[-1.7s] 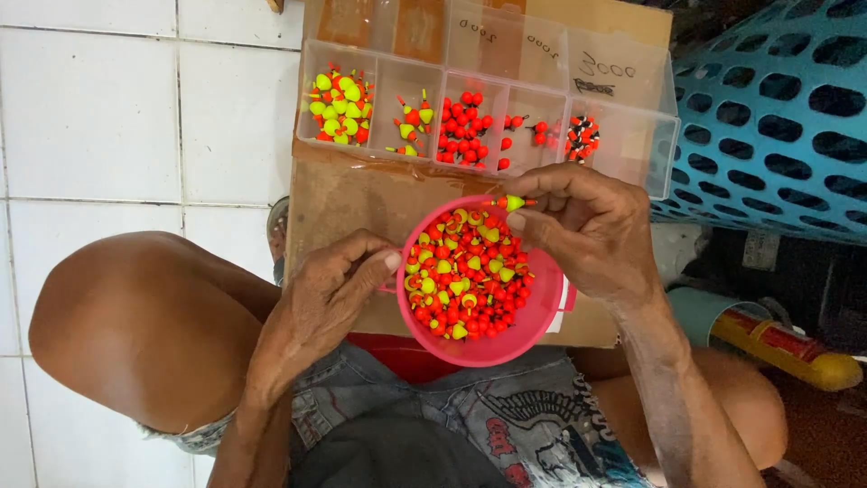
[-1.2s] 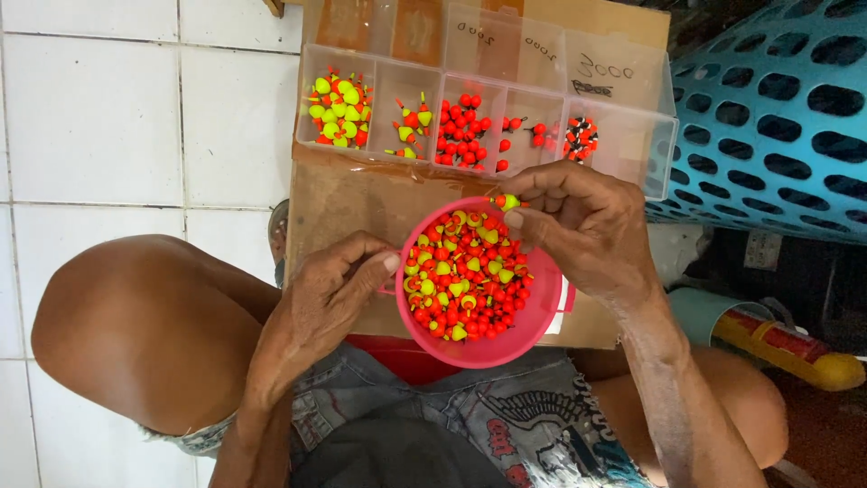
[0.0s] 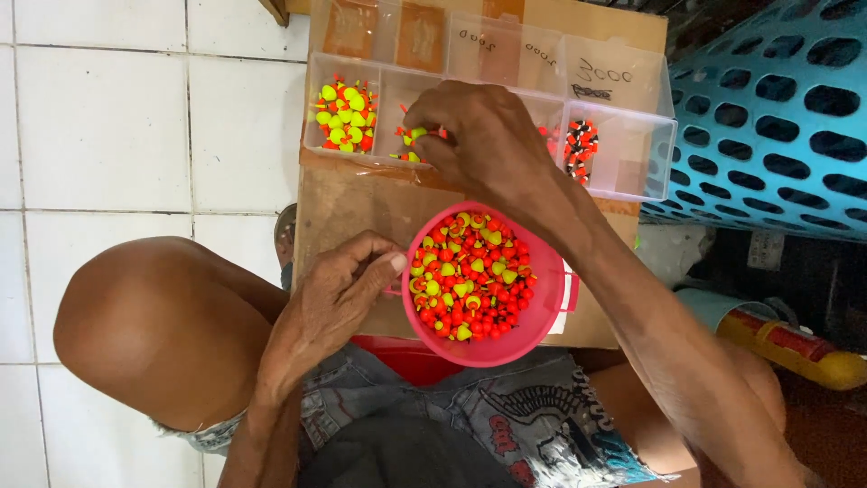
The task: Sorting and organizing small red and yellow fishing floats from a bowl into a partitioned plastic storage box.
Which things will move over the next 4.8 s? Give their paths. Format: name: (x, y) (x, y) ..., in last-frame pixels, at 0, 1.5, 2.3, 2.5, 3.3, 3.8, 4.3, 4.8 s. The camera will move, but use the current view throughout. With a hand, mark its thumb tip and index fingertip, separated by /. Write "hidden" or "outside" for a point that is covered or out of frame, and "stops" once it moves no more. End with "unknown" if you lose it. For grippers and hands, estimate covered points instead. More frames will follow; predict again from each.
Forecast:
yellow and orange fishing float: (419, 134) (402, 149) stops
left hand: (402, 261)/(416, 264) (417, 250)/(432, 257) (405, 253)/(430, 262) (401, 255)/(428, 264) (413, 260)/(424, 257) (410, 253)/(422, 258) (413, 270)/(422, 255) (402, 255)/(431, 267)
right hand: (428, 136)/(419, 137) (473, 271)/(477, 276) (514, 250)/(514, 219) (516, 247)/(516, 219) (528, 224)/(511, 208) (527, 226)/(510, 209) (518, 242)/(515, 217) (518, 241)/(519, 216)

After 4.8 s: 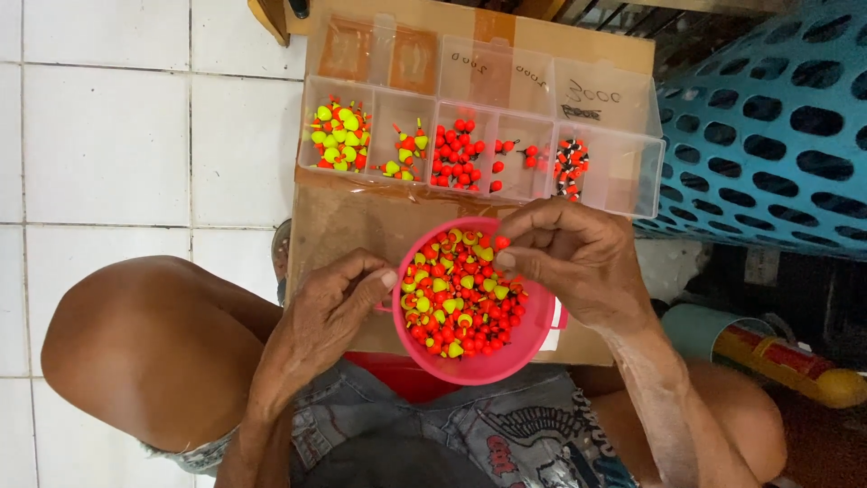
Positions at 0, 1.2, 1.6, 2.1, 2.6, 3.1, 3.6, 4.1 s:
red fishing float: (501, 243) (519, 169) stops
left hand: (388, 274)/(418, 285) (398, 273)/(412, 279) (381, 250)/(415, 256) (376, 268)/(416, 277) (377, 288)/(408, 300) (406, 277)/(413, 279) (392, 279)/(412, 284) (395, 270)/(414, 296)
right hand: (505, 259)/(506, 234) (544, 179)/(530, 164) (520, 222)/(507, 218) (496, 265)/(475, 267) (480, 312)/(450, 311) (465, 349)/(438, 357) (487, 364)/(440, 340) (479, 326)/(451, 324)

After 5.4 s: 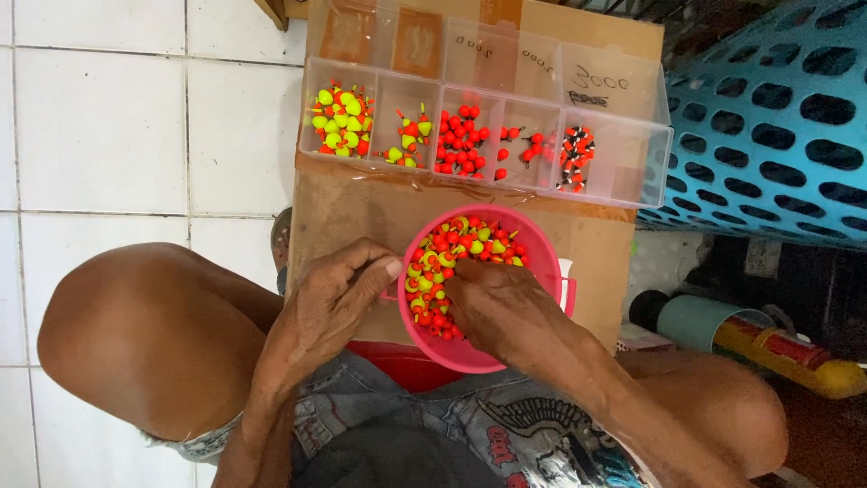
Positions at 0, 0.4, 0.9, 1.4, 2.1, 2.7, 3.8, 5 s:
red, black and white fishing float: hidden hidden (484, 258) (488, 244) (494, 243) (498, 241) (497, 238) (621, 144)
left hand: (391, 274)/(418, 285) (408, 265)/(418, 268) (409, 257)/(415, 272) (402, 222)/(411, 261) (400, 223)/(406, 262) (401, 232)/(404, 267) (399, 232)/(399, 271) (402, 244)/(398, 271)
right hand: (455, 299)/(469, 311) (471, 304)/(456, 308) (496, 268)/(485, 253) (498, 250)/(485, 239) (508, 244)/(494, 240) (511, 249)/(505, 231) (510, 244)/(502, 227) (624, 153)/(628, 145)

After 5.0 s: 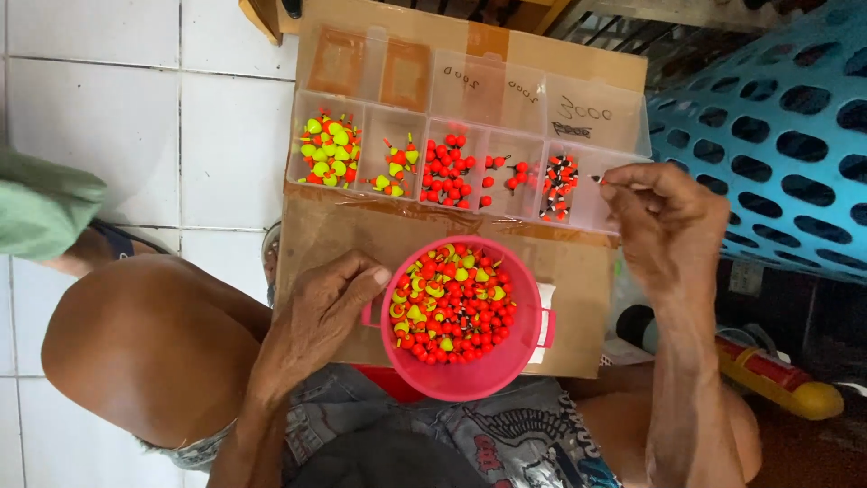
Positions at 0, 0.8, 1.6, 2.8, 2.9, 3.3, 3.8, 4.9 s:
right hand: (603, 187)/(606, 180) (535, 258)/(534, 252) (484, 297)/(490, 311) (496, 291)/(489, 294) (498, 290)/(493, 295) (513, 293)/(512, 299) (511, 293)/(512, 299) (502, 294)/(501, 293)

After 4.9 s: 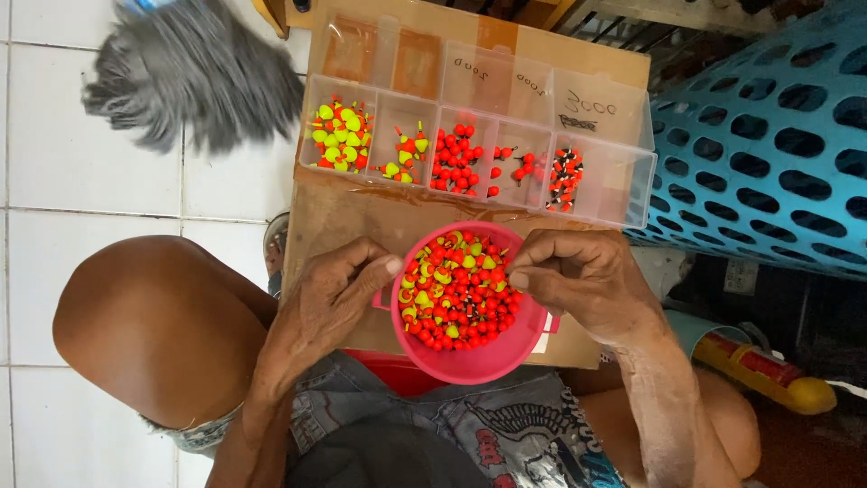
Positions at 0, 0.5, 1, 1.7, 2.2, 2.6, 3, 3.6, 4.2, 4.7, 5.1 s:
red fishing float: (497, 275) (500, 270) (550, 198) (521, 173) stops
left hand: (399, 262)/(400, 282) (398, 264)/(400, 282) (398, 265)/(402, 281) (403, 268)/(407, 282) (403, 268)/(408, 279) (398, 267)/(406, 277) (398, 267)/(407, 275) (399, 267)/(408, 273) (399, 268)/(412, 271) (400, 269)/(414, 270) (385, 258)/(414, 277)
right hand: (513, 278)/(512, 277) (515, 272)/(515, 272) (563, 205)/(565, 204) (538, 178)/(532, 181) (538, 174)/(528, 167) (520, 243)/(514, 249) (491, 290)/(494, 311) (482, 293)/(482, 310) (522, 262)/(514, 249) stops

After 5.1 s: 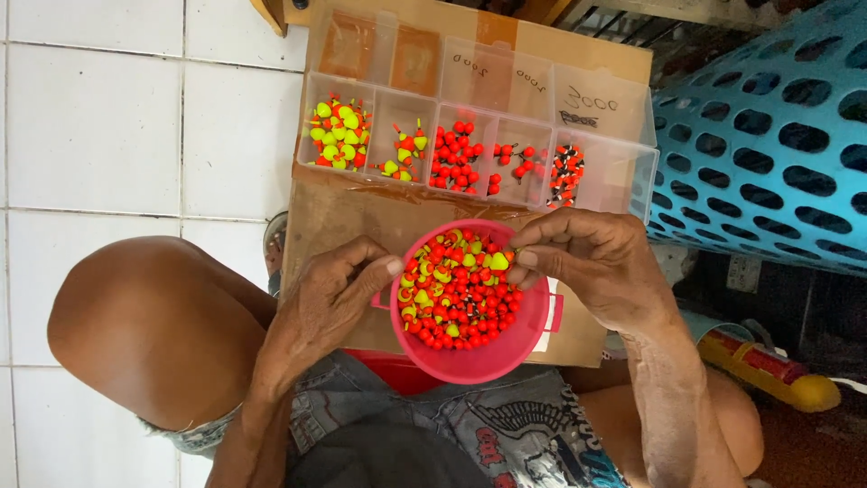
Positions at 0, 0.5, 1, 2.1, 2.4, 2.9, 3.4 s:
left hand: (384, 255)/(414, 274) (397, 260)/(414, 270) (400, 264)/(409, 274) (394, 258)/(407, 274) (395, 262)/(407, 277) (394, 264)/(407, 277) (404, 266)/(407, 270)

